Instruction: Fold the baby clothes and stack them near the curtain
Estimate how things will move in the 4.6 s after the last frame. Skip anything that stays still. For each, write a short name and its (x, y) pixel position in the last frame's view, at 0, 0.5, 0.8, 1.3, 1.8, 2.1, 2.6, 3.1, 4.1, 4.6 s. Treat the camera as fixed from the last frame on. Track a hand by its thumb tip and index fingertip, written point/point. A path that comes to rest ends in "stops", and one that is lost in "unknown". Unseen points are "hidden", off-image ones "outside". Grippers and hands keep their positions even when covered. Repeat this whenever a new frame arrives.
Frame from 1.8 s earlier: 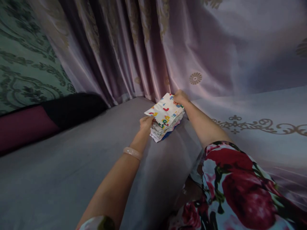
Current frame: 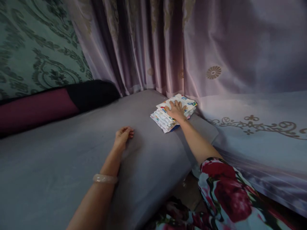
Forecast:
folded white cloth with colorful print: (177, 105) (176, 106) (176, 106) (154, 110) stops
white baby shirt with blue trim and ties: hidden hidden hidden hidden outside outside outside outside outside (68, 139)
left hand: (132, 127)/(131, 128) (88, 148)/(86, 151) (86, 151)/(83, 153) (84, 154)/(84, 153) (84, 152)/(85, 153) (73, 153)/(72, 155) (13, 169)/(15, 169) outside outside (45, 133)/(47, 135)
right hand: (166, 106)/(170, 102) (179, 103)/(182, 102) (178, 102)/(182, 103) (124, 123)/(125, 118) (92, 142)/(96, 134) (94, 141)/(97, 133) (93, 140)/(95, 133) stops

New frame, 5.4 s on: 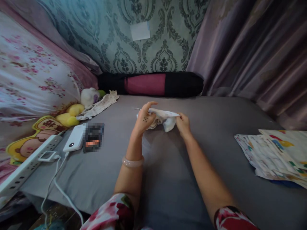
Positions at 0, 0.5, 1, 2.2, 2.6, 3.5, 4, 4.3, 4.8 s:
white baby shirt with blue trim and ties: (161, 119) (172, 127) (170, 128) (170, 125) (170, 126) (172, 121) (175, 112) (174, 96) (171, 98)
left hand: (155, 114)/(159, 105) (167, 119)/(170, 115) (173, 122)/(173, 124) (158, 124)/(161, 121) (163, 125)/(163, 124) (153, 112)/(151, 113) (146, 75)/(143, 76) (154, 73)/(152, 74) (157, 66)/(157, 68)
right hand: (176, 116)/(171, 115) (190, 124)/(190, 126) (176, 122)/(171, 120) (186, 117)/(185, 119) (185, 118)/(185, 119) (189, 121)/(189, 122) (206, 84)/(208, 87) (206, 73)/(204, 75) (209, 73)/(208, 77)

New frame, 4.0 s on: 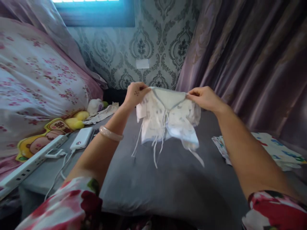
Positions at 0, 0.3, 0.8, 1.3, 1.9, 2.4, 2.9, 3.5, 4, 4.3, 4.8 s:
white baby shirt with blue trim and ties: (167, 118) (167, 106) (164, 108) (169, 120) (171, 115) (167, 119) (170, 116) (166, 115) (168, 138) (164, 148) (163, 151)
left hand: (150, 90)/(148, 91) (154, 90)/(153, 90) (156, 86)/(156, 87) (162, 92)/(161, 92) (162, 96)/(161, 97) (160, 99)/(158, 100) (157, 97)/(156, 98) (155, 96)/(154, 98) (153, 103)/(151, 105) (153, 125)/(153, 126) (156, 128)/(156, 129)
right hand: (182, 96)/(185, 99) (183, 91)/(183, 93) (185, 91)/(186, 94) (183, 102)/(183, 103) (184, 104)/(182, 105) (183, 102)/(185, 104) (183, 101)/(185, 103) (183, 101)/(183, 103) (188, 109)/(186, 112) (173, 128)/(176, 130) (172, 130)/(171, 131)

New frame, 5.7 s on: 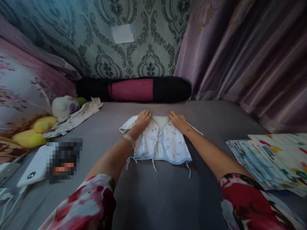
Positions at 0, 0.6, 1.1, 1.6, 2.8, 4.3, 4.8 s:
white baby shirt with blue trim and ties: (160, 139) (160, 134) (159, 133) (160, 133) (159, 132) (159, 129) (159, 130)
left hand: (150, 117)/(150, 117) (151, 115)/(151, 113) (167, 139)/(163, 136) (165, 141)/(167, 133) (159, 138)/(158, 137) unknown
right hand: (172, 117)/(170, 118) (170, 113)/(171, 116) (192, 127)/(193, 126) (197, 131)/(195, 123) (205, 124)/(204, 122) (116, 132)/(118, 132) (120, 119)/(119, 118)

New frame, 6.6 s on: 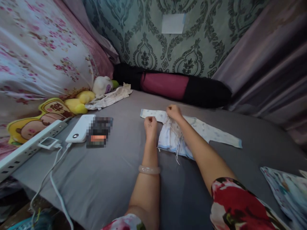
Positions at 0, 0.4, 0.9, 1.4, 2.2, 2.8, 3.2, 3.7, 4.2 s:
left hand: (153, 117)/(154, 117) (161, 128)/(161, 129) (160, 131)/(161, 131) (162, 130)/(161, 131) (162, 132)/(160, 132) (164, 135)/(159, 134) (162, 142)/(157, 144) (159, 140)/(153, 144) (157, 142)/(155, 142)
right hand: (167, 109)/(165, 110) (178, 122)/(181, 126) (183, 123)/(183, 119) (176, 111)/(178, 114) (177, 114)/(175, 113) (176, 146)/(175, 145) (177, 149)/(174, 144) (202, 154)/(204, 142) (201, 164)/(201, 147)

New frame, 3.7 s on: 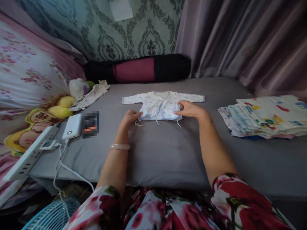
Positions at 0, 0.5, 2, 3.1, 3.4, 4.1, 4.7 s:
left hand: (142, 114)/(138, 119) (141, 117)/(139, 118) (154, 114)/(155, 113) (162, 115)/(164, 116) (156, 110)/(158, 110) (156, 115)/(160, 111) (158, 110)/(160, 108)
right hand: (174, 113)/(176, 104) (177, 121)/(176, 110) (168, 115)/(166, 113) (163, 105)/(161, 105) (159, 110)/(156, 110) (167, 114)/(172, 107) (165, 98)/(163, 98)

